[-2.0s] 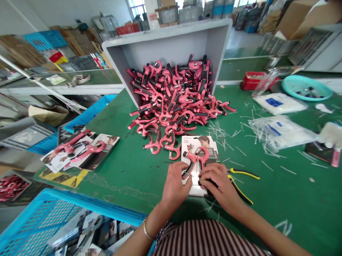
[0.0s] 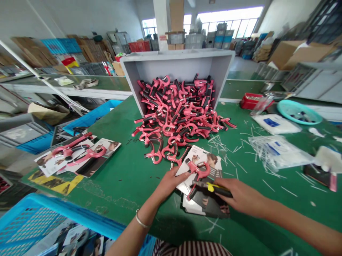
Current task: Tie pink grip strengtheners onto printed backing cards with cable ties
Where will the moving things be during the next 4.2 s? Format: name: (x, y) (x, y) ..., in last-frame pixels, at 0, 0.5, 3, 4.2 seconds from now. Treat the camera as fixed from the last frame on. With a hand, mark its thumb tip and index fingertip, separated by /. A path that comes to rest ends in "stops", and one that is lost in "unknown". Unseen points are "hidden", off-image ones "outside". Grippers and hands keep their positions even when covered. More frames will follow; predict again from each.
yellow-handled cutting pliers: (215, 188) (196, 198) (242, 197) (242, 197)
pink grip strengthener: (196, 173) (169, 148) hidden (102, 135)
printed backing card: (200, 174) (169, 151) hidden (105, 137)
left hand: (189, 173)/(189, 172) (169, 165)/(167, 160) unknown
right hand: (217, 191)/(213, 190) (194, 211)/(189, 188) (250, 181)/(245, 174) (239, 132)/(235, 136)

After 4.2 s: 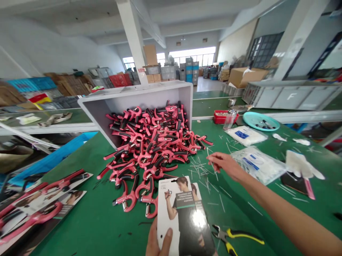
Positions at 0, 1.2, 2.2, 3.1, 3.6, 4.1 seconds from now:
white cable tie: (209, 158) (151, 229) (165, 230) (166, 229) (163, 227) hidden
right hand: (210, 157)/(208, 161) (156, 230)/(154, 229) (167, 231)/(164, 234) (167, 229)/(165, 232) (167, 231)/(166, 231) (168, 242)/(159, 245)

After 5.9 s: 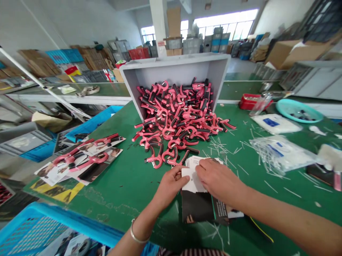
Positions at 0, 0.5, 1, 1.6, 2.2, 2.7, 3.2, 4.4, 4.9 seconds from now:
printed backing card: (206, 197) hidden hidden (198, 196) (196, 199) (196, 200) (195, 197) hidden (206, 178)
pink grip strengthener: hidden hidden hidden hidden hidden hidden hidden (221, 122) (216, 145)

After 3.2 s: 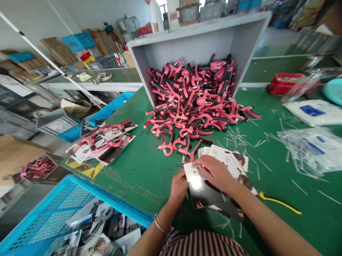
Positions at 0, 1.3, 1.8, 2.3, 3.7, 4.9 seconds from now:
printed backing card: (208, 188) hidden (223, 172) (223, 172) (223, 172) (221, 184)
pink grip strengthener: hidden (244, 109) (237, 135) (221, 198) (222, 173) (220, 173)
right hand: (199, 166)/(194, 167) (246, 117)/(249, 115) unknown

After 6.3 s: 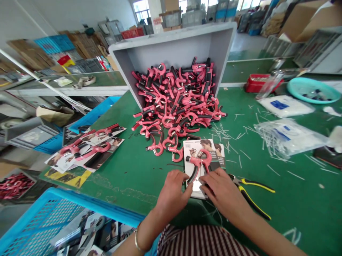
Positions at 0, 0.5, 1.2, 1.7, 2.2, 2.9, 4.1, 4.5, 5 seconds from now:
yellow-handled cutting pliers: (244, 186) (244, 186) (244, 186) (244, 186) (244, 186) (244, 186) (244, 186) (249, 182) (232, 171)
printed backing card: (202, 165) (206, 156) (210, 150) (209, 150) (207, 150) (208, 151) (208, 150) (203, 158) (205, 159)
pink grip strengthener: (200, 163) (205, 151) (206, 151) (206, 150) (205, 150) (205, 150) (206, 151) (200, 157) (206, 158)
left hand: (191, 184)/(190, 182) (201, 169)/(204, 170) (202, 162)/(205, 162) (202, 163)/(206, 163) (201, 162)/(203, 162) (203, 163)/(204, 163) (194, 165)/(194, 161) (191, 160)/(194, 160) (199, 164)/(197, 160)
right hand: (203, 185)/(201, 185) (208, 164)/(206, 165) (208, 163)/(209, 167) (205, 163)/(207, 166) (206, 163)/(206, 167) (206, 163)/(208, 166) (218, 166)/(216, 166) (250, 187)/(244, 181) (233, 180)/(224, 161)

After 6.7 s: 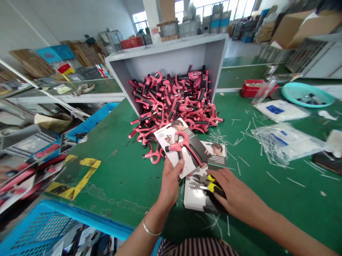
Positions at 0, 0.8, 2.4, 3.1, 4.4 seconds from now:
yellow-handled cutting pliers: (213, 184) (210, 182) hidden (243, 180) (243, 180)
printed backing card: (182, 147) (186, 151) (112, 175) stops
pink grip strengthener: (182, 145) (187, 150) (115, 173) (113, 177) (113, 177)
left hand: (182, 160)/(180, 153) (188, 166)/(184, 159) (128, 180)/(111, 173) (191, 189)/(185, 171) (190, 184)/(191, 181)

